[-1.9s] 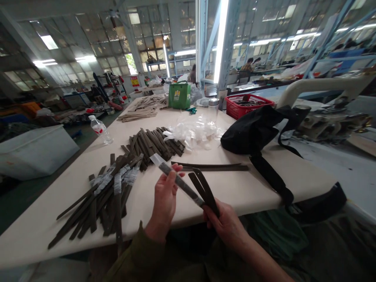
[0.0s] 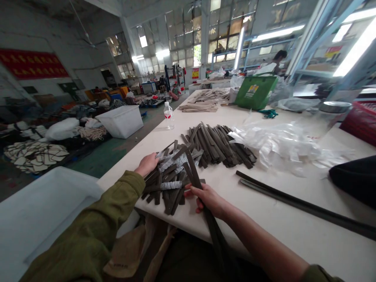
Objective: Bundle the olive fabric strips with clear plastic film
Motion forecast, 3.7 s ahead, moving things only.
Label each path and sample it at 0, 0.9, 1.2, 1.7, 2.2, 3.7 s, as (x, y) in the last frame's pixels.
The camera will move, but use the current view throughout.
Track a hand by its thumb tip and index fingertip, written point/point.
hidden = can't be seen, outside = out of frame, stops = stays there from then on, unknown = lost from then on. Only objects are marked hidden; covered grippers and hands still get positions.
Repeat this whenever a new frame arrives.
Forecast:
bundle of sleeved olive strips: (167, 174) (176, 177) (179, 184) (179, 182) (177, 119) (181, 150)
left hand: (159, 159)/(159, 159) (178, 164)/(178, 171) (181, 169)/(182, 168) (181, 171)/(182, 171) (183, 139)/(174, 124) unknown
right hand: (188, 188)/(187, 189) (179, 166)/(181, 170) (182, 170)/(184, 172) (180, 171)/(182, 170) (183, 136)/(187, 128) (192, 155)/(193, 156)

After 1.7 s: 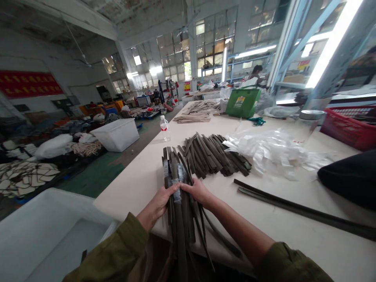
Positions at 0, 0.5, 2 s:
bundle of sleeved olive strips: (179, 196) (173, 135) (179, 163)
left hand: (180, 185)/(181, 184) (180, 154)/(171, 139) unknown
right hand: (179, 184)/(181, 183) (180, 150)/(183, 142) (190, 167)/(191, 168)

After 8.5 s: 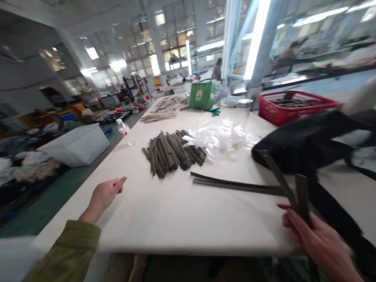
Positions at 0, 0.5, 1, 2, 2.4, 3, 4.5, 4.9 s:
olive fabric strip: (292, 202) (297, 204) (297, 205) (300, 206) (303, 205) (229, 182) (240, 217) (234, 239)
olive fabric strip: (305, 223) (311, 227) (313, 227) (313, 227) (316, 223) (235, 190) (272, 243) (260, 263)
clear plastic film sleeve: hidden hidden hidden (213, 153) (199, 154) (216, 209) (169, 172) (176, 173)
left hand: (127, 179)/(123, 191) (239, 183)/(238, 175) (213, 158)/(206, 161) (217, 159)/(213, 161) (205, 166)/(202, 165) (217, 209)/(219, 202) (169, 175)/(168, 177) (178, 180)/(179, 186)
right hand: (291, 213)/(282, 210) (295, 213)/(282, 209) (297, 215)/(283, 210) (298, 214)/(285, 210) (297, 209)/(283, 207) (217, 186)/(218, 182) (247, 225)/(240, 226) (241, 251)/(238, 258)

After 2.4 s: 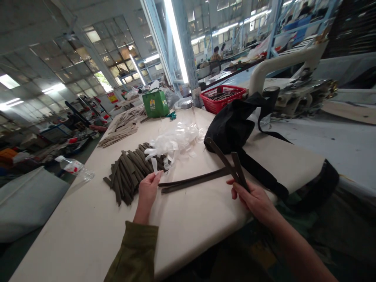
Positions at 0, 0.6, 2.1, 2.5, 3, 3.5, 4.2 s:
olive fabric strip: (236, 177) (181, 183) (195, 212) (196, 235) (186, 234) (181, 236) (166, 220)
olive fabric strip: (246, 188) (187, 188) (218, 224) (217, 245) (211, 249) (203, 246) (190, 233)
clear plastic film sleeve: (155, 165) (174, 215) (120, 200) (129, 197) (134, 199) (152, 204) (145, 204)
left hand: (163, 175)/(163, 173) (176, 215)/(175, 208) (119, 204)/(122, 205) (132, 203)/(137, 208) (142, 204)/(145, 205) (161, 214)/(166, 212) (162, 219)/(169, 209)
right hand: (232, 183)/(227, 184) (170, 192)/(173, 187) (197, 218)/(199, 220) (201, 245)/(203, 251) (209, 245)/(198, 239) (189, 247)/(191, 256) (177, 235)/(181, 246)

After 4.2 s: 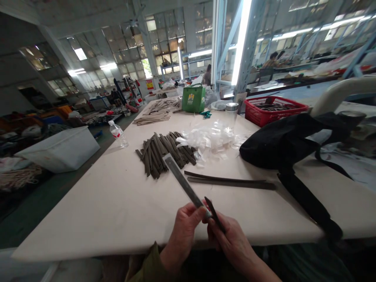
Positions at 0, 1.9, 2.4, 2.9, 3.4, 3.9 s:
olive fabric strip: (219, 224) (246, 182) (234, 170) (375, 216) (260, 208) (229, 184)
olive fabric strip: (226, 179) (226, 179) (232, 174) outside (257, 217) (227, 189)
clear plastic film sleeve: hidden hidden hidden (202, 159) (204, 168) (215, 186)
right hand: (207, 220)/(206, 232) (221, 175)/(220, 174) (216, 168)/(213, 169) (375, 211)/(352, 196) (245, 189)/(231, 194) (214, 183)/(219, 185)

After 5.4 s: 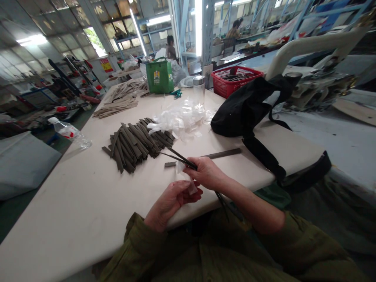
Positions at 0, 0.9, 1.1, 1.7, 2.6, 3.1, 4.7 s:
olive fabric strip: (197, 168) (190, 195) (188, 195) (187, 194) (175, 199) (165, 194) (78, 217)
olive fabric strip: (200, 169) (204, 203) (201, 203) (199, 202) (193, 204) (186, 201) (219, 155)
clear plastic film sleeve: (186, 179) (145, 168) (150, 168) (157, 172) (147, 180) (165, 196) (82, 197)
left hand: (191, 183)/(196, 188) (149, 175)/(152, 177) (152, 177)/(154, 178) (155, 180)/(161, 180) (158, 188)/(164, 180) (153, 188)/(159, 185) (92, 193)/(91, 196)
right hand: (184, 170)/(187, 174) (199, 203)/(194, 200) (200, 203)/(192, 200) (199, 199)/(193, 199) (180, 202)/(185, 213) (175, 201)/(180, 212) (206, 153)/(207, 154)

